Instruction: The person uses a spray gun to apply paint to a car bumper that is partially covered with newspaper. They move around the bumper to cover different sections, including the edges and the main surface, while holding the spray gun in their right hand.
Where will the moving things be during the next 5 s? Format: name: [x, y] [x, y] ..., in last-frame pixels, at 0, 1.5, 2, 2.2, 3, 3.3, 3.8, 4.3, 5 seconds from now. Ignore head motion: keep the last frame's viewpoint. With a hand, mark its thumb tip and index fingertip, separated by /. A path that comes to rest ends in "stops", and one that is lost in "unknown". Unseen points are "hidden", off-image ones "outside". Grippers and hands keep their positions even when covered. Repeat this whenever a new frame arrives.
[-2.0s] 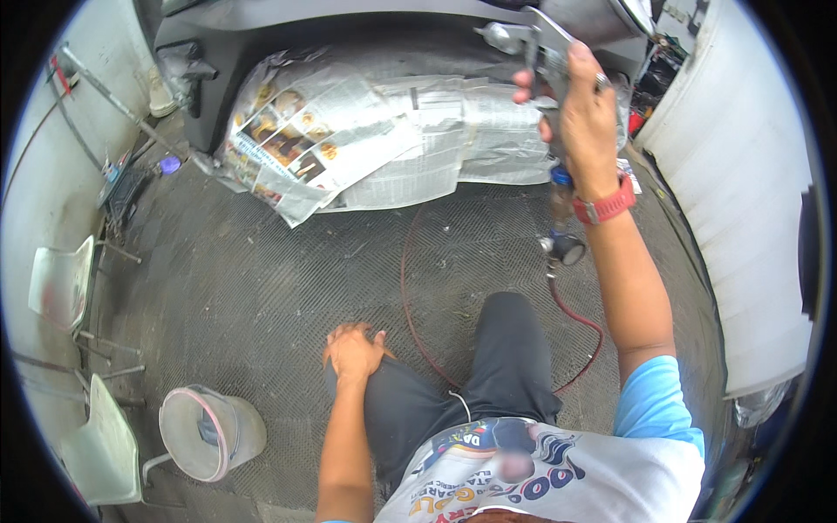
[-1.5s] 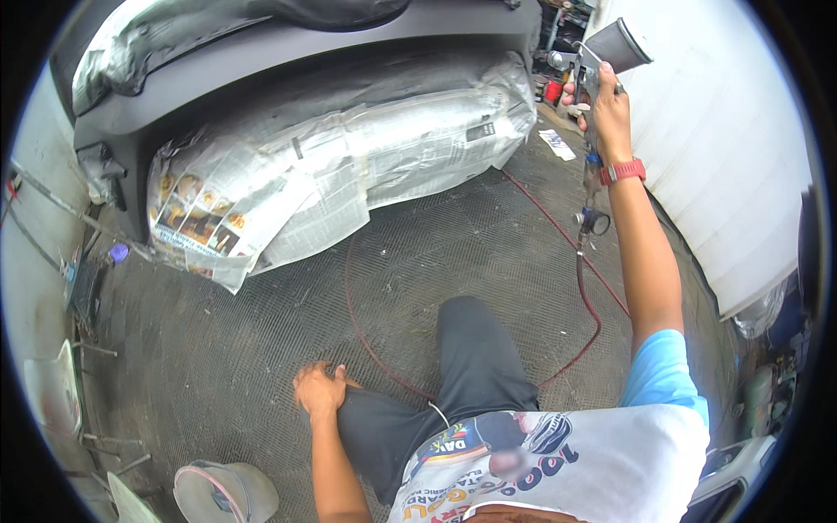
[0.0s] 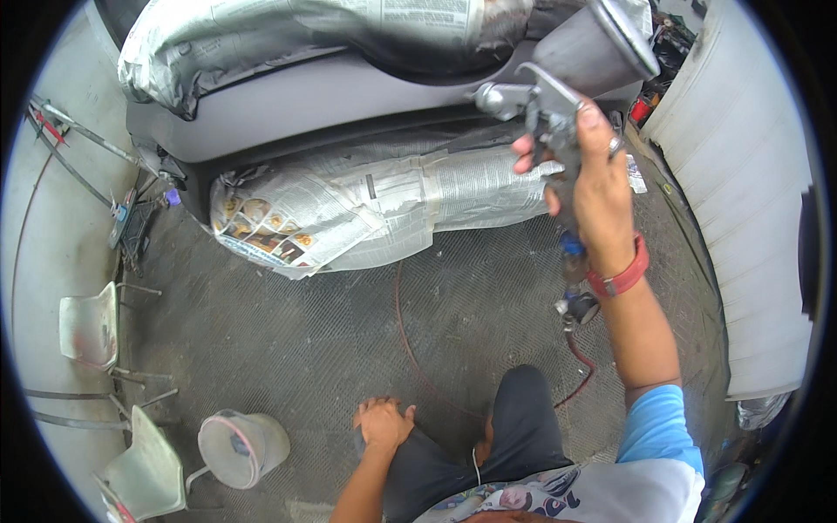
silver spray gun with paint cup and air hose: [560, 105] [323, 25] [141, 143] [112, 140] [81, 159] [88, 178] [79, 161] [84, 153] [85, 120]
left hand: [411, 409]/[394, 400] [213, 479]/[225, 486] [183, 434]/[191, 437] [158, 379]/[165, 380] [121, 284]/[127, 290] [128, 295]/[133, 300] [133, 299]/[139, 303] [135, 303]/[140, 308] [136, 285]/[142, 288]
right hand: [591, 99]/[537, 93] [291, 24]/[319, 69] [118, 170]/[149, 150] [92, 161]/[117, 146] [66, 158]/[97, 152] [72, 179]/[109, 174] [64, 162]/[96, 159] [68, 150]/[100, 157] [70, 116]/[100, 120]

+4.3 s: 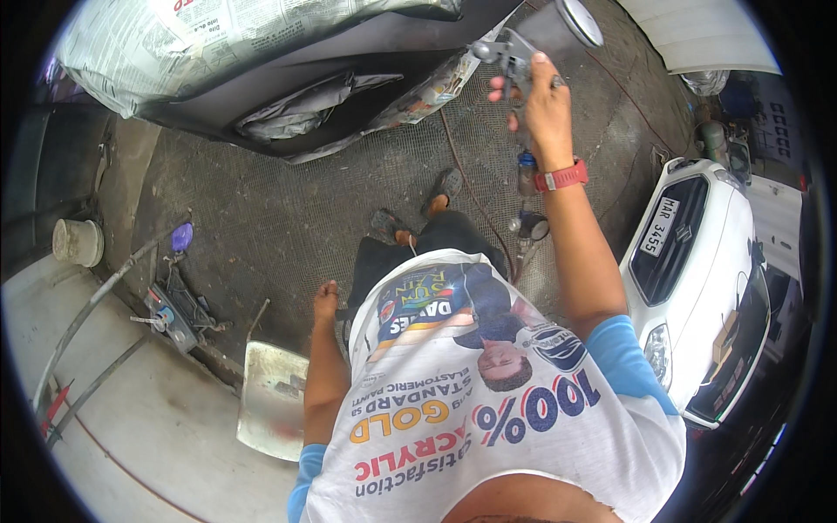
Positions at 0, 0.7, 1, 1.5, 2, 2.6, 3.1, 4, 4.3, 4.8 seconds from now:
silver spray gun with paint cup and air hose: [523, 55] [468, 36] [494, 31] [358, 53] [460, 55] [434, 122] [535, 114] [531, 109] [440, 114] [425, 100]
left hand: [333, 281]/[331, 284] [321, 267]/[317, 269] [332, 278]/[329, 281] [334, 270]/[329, 272] [332, 273]/[327, 277] [313, 270]/[307, 272] [336, 302]/[328, 303] [348, 312]/[342, 315] [318, 311]/[313, 312] [311, 355]/[302, 350]
right hand: [538, 55]/[509, 56] [484, 33]/[457, 35] [509, 32]/[480, 33] [362, 62]/[347, 55] [463, 62]/[442, 46] [440, 144]/[426, 117] [529, 126]/[524, 108] [532, 120]/[523, 101] [449, 122]/[434, 109] [439, 95]/[423, 97]

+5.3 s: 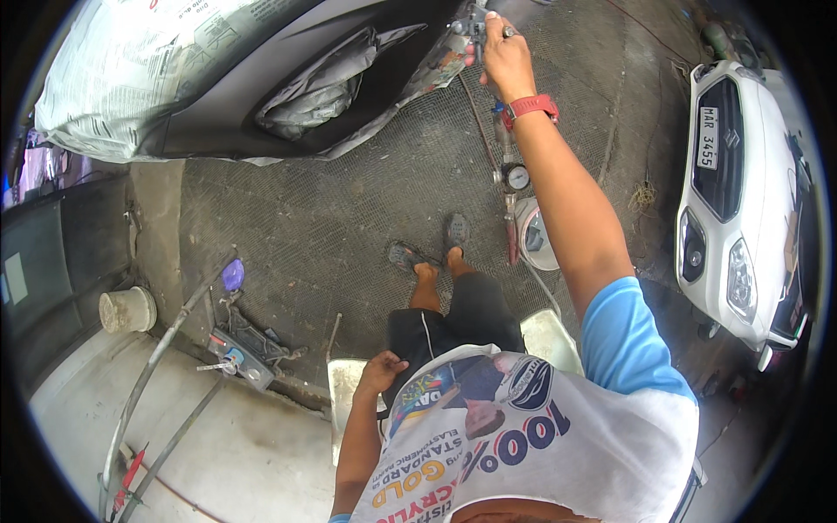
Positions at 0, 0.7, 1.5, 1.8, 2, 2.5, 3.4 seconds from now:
silver spray gun with paint cup and air hose: [477, 21] [458, 28] [489, 89] [450, 96] [480, 83] [483, 79] [504, 77]
left hand: [407, 365]/[397, 365] [422, 379]/[420, 381] [347, 224]/[335, 226] [342, 220]/[332, 219] stops
right hand: [490, 14]/[477, 26] [478, 15]/[448, 33] [500, 100]/[488, 73] [466, 101]/[442, 81] [492, 92]/[476, 68] [503, 81]/[480, 61] [517, 84]/[502, 63]

